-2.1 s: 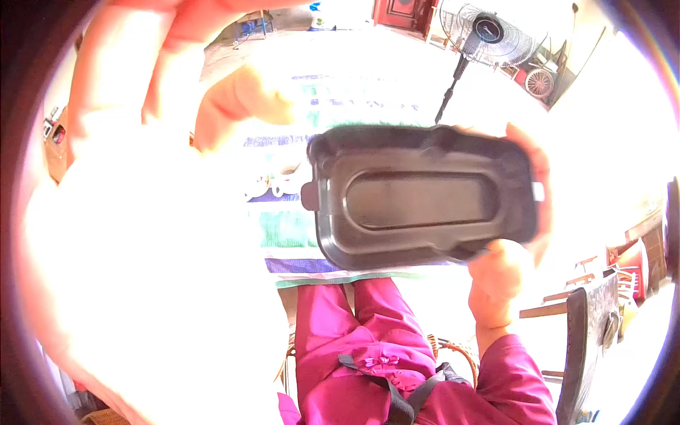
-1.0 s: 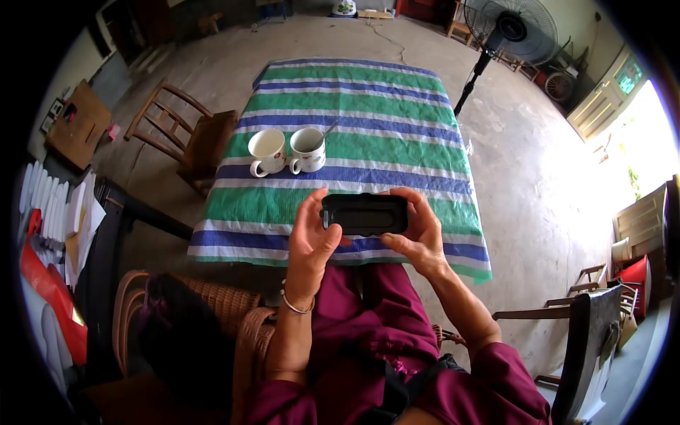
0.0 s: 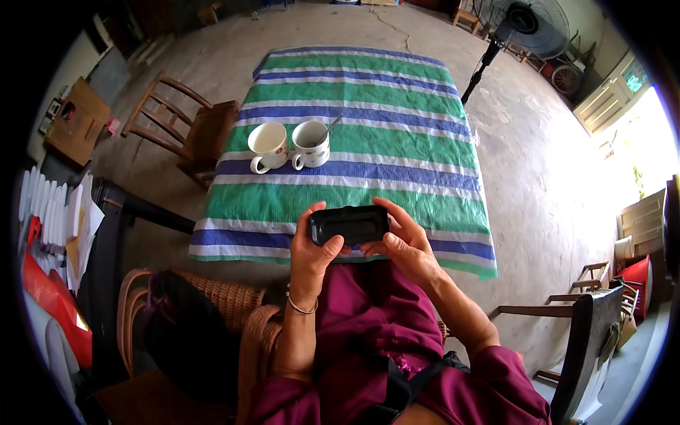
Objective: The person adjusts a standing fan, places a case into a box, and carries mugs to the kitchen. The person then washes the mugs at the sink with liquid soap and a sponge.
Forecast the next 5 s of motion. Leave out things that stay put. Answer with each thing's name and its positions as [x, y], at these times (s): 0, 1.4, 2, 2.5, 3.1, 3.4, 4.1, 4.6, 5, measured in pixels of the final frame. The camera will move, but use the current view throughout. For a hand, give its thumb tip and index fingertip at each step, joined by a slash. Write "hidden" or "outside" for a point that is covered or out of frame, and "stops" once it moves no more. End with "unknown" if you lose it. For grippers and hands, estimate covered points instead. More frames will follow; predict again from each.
black plastic case: [348, 225] [376, 165] [394, 161] [417, 195] [438, 187] [515, 210] [564, 204] [580, 191] [592, 182]
white mug with cream interior: [268, 145] [268, 145] [266, 144] [271, 146] [275, 139] [329, 132] [528, 159] [552, 157] [572, 153]
white patterned mug with grey interior: [310, 143] [310, 143] [298, 154] [297, 163] [309, 151] [364, 143] [551, 174] [568, 166] [584, 161]
metal spoon: [331, 125] [331, 125] [314, 140] [314, 151] [354, 116] [375, 99] [556, 137] [573, 133] [587, 134]
left hand: [342, 235]/[325, 204] [300, 165]/[297, 164] [279, 174]/[245, 166] [280, 176]/[274, 170] [297, 165]/[295, 158] [351, 154]/[351, 152] [543, 178]/[542, 188] [563, 172]/[561, 179] [587, 180]/[580, 173]
right hand: [393, 234]/[378, 200] [384, 138]/[378, 151] [407, 130]/[397, 146] [435, 164]/[424, 180] [461, 164]/[445, 177] [530, 194]/[515, 201] [576, 198]/[567, 200] [591, 180]/[582, 180] [598, 174]/[591, 174]

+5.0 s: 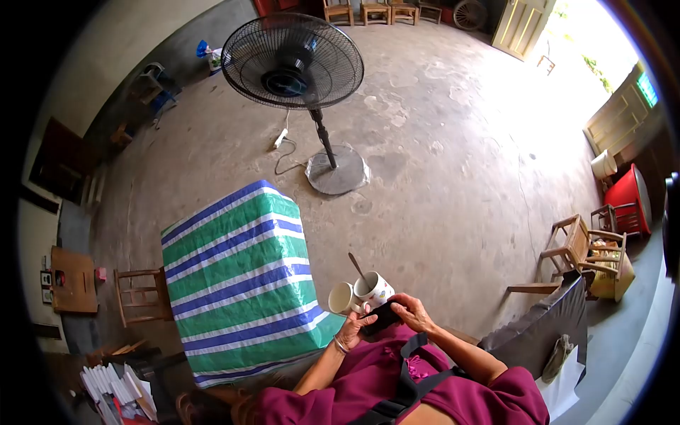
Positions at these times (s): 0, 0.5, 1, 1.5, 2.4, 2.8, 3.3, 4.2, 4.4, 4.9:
black plastic case: [381, 317] [339, 274] [293, 225] [293, 188] [288, 184] [284, 184] [283, 182] [271, 172] [273, 172] [311, 178]
white mug with cream interior: [343, 299] [300, 268] [257, 227] [259, 197] [256, 192] [252, 192] [251, 190] [235, 179] [237, 174] [276, 164]
white patterned mug with grey interior: [373, 290] [326, 249] [276, 208] [275, 179] [272, 176] [267, 177] [266, 174] [254, 164] [257, 160] [302, 158]
metal spoon: [358, 269] [306, 235] [257, 201] [257, 178] [260, 173] [256, 175] [255, 172] [241, 160] [245, 155] [295, 147]
left hand: [373, 318]/[371, 304] [335, 273]/[328, 261] [287, 226]/[280, 217] [286, 191]/[281, 186] [282, 188]/[277, 184] [277, 188]/[273, 184] [277, 186]/[273, 183] [264, 175]/[260, 172] [265, 173]/[262, 171] [303, 177]/[300, 171]
right hand: [392, 305]/[388, 300] [363, 239]/[360, 235] [333, 156]/[346, 142] [324, 122]/[332, 112] [323, 118]/[327, 110] [324, 118]/[329, 110] [326, 117]/[330, 110] [334, 140]/[334, 136] [338, 150]/[339, 148] [352, 161]/[352, 161]

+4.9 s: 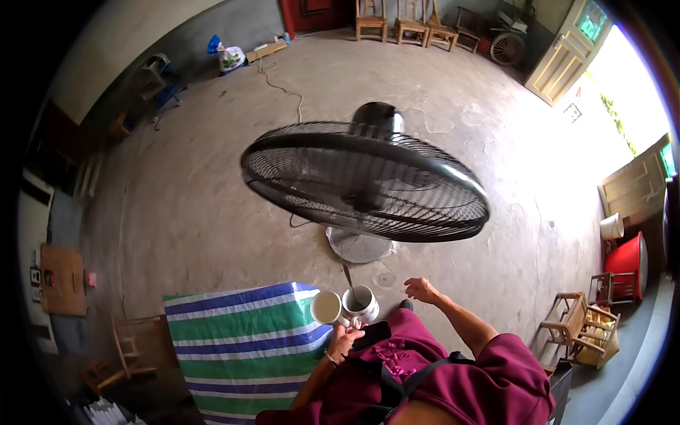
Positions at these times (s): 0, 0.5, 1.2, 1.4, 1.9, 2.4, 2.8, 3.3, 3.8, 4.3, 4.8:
black plastic case: [372, 335] [458, 296] [507, 204] [508, 174] [499, 116] [445, 77] [387, 47] [311, 33] [245, 49] [185, 81] [136, 118]
white mug with cream interior: [327, 308] [425, 265] [482, 173] [483, 144] [470, 97] [412, 70] [354, 49] [283, 42] [224, 63] [168, 101] [125, 139]
white patterned mug with grey interior: [360, 304] [452, 266] [501, 180] [503, 152] [486, 101] [427, 65] [368, 43] [291, 34] [227, 56] [171, 92] [126, 132]
metal spoon: [351, 284] [448, 248] [507, 167] [509, 139] [488, 86] [425, 49] [363, 29] [289, 24] [221, 56] [164, 96] [121, 137]
left hand: [362, 331]/[357, 320] [452, 294]/[448, 286] [502, 200]/[500, 190] [504, 170]/[501, 161] [493, 115]/[489, 109] [440, 77]/[433, 73] [382, 49]/[375, 48] [308, 35]/[301, 36] [243, 52]/[239, 53] [184, 85]/[180, 87] [137, 122]/[134, 125]
right hand: [408, 291]/[405, 285] [475, 256]/[469, 254] [509, 156]/[503, 161] [511, 131]/[506, 135] [487, 80]/[484, 84] [422, 44]/[420, 51] [359, 24]/[358, 31] [285, 20]/[285, 23] [230, 44]/[223, 47] [184, 75]/[178, 84] [134, 115]/[133, 123]

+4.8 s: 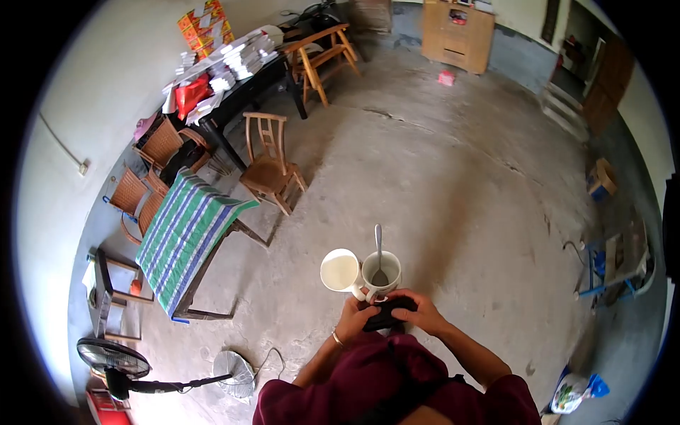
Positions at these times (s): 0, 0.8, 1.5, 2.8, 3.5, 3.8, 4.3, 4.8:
black plastic case: [389, 313] [349, 121] [354, 53] [335, 23] [299, 27] [289, 28] hidden hidden
white mug with cream interior: [340, 271] [305, 113] [317, 59] [316, 29] [299, 27] [295, 26] stops
white patterned mug with grey interior: [380, 271] [330, 110] [333, 58] [326, 28] [307, 26] [302, 26] stops
metal spoon: [379, 253] [327, 103] [330, 54] [323, 27] [305, 26] [298, 26] stops
left hand: [377, 310]/[376, 300] [331, 119]/[333, 121] [332, 60]/[336, 62] [325, 29]/[328, 30] [309, 25]/[310, 26] [304, 25]/[305, 26] stops
right hand: [394, 314]/[389, 298] [357, 124]/[353, 115] [358, 53]/[358, 51] [337, 23]/[338, 23] [301, 27]/[300, 27] [291, 28]/[291, 27] [288, 22]/[287, 22] [285, 26]/[285, 26]

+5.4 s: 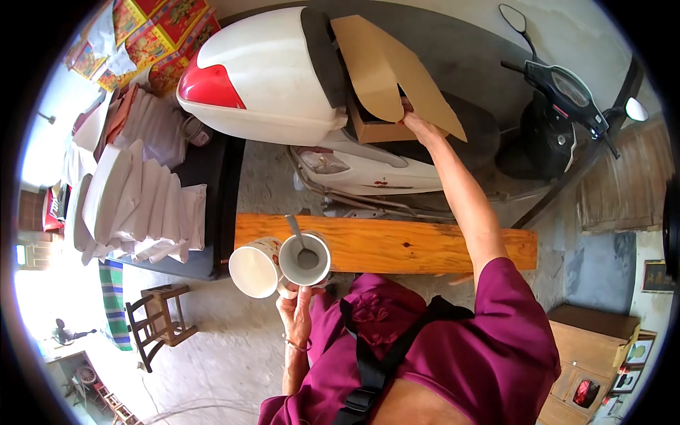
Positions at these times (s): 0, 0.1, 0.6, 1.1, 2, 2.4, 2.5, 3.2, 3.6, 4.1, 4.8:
white mug with cream interior: [256, 270] [254, 269] [249, 279] [247, 299] [386, 374] outside outside outside outside outside outside
white patterned mug with grey interior: [305, 259] [304, 259] [299, 270] [296, 302] [396, 394] outside outside outside outside outside outside
metal spoon: [299, 238] [299, 237] [297, 248] [301, 282] [420, 424] outside outside outside outside outside outside
left hand: [305, 282]/[312, 277] [305, 282]/[312, 276] [297, 294]/[305, 287] [290, 324]/[299, 324] [376, 403]/[379, 400] outside outside outside outside outside outside
right hand: [393, 109]/[390, 105] [396, 108]/[392, 103] [417, 98]/[411, 92] [370, 228]/[357, 215] [426, 424]/[429, 422] outside outside outside outside outside outside

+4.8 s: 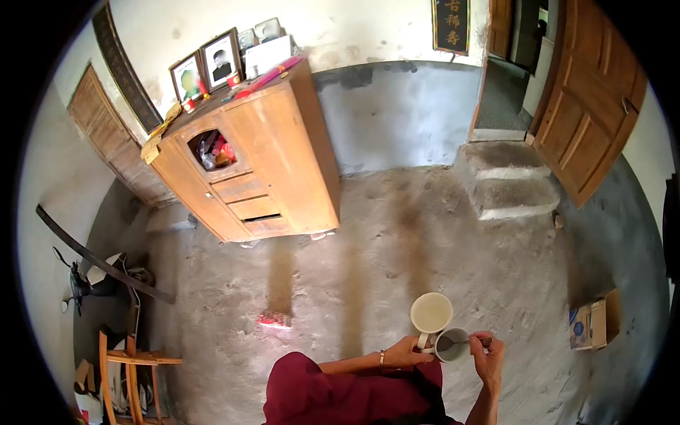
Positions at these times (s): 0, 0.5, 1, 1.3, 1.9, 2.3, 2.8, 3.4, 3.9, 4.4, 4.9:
white mug with cream interior: [431, 313] [512, 226] [524, 154] [532, 144] [544, 124] [535, 104] [530, 75] [520, 51] [496, 29] [490, 26] [489, 23]
white patterned mug with grey interior: [453, 345] [531, 249] [539, 171] [546, 158] [556, 134] [547, 111] [541, 82] [530, 55] [506, 33] [500, 29] [498, 26]
metal spoon: [460, 342] [544, 240] [548, 161] [554, 147] [562, 130] [551, 105] [545, 74] [532, 51] [508, 28] [501, 24] [499, 21]
left hand: [432, 360]/[434, 356] [524, 258]/[525, 259] [533, 173]/[534, 174] [542, 160]/[542, 161] [555, 136]/[555, 137] [545, 111]/[546, 112] [540, 81]/[539, 82] [531, 56]/[530, 57] [506, 33]/[506, 34] [499, 29]/[499, 30] [497, 26]/[497, 27]
right hand: [473, 339]/[472, 340] [549, 238]/[547, 237] [551, 161]/[551, 162] [558, 147]/[557, 148] [564, 131]/[562, 129] [553, 105]/[552, 104] [547, 74]/[547, 75] [533, 51]/[532, 52] [510, 28]/[509, 29] [503, 24]/[501, 24] [500, 21]/[499, 21]

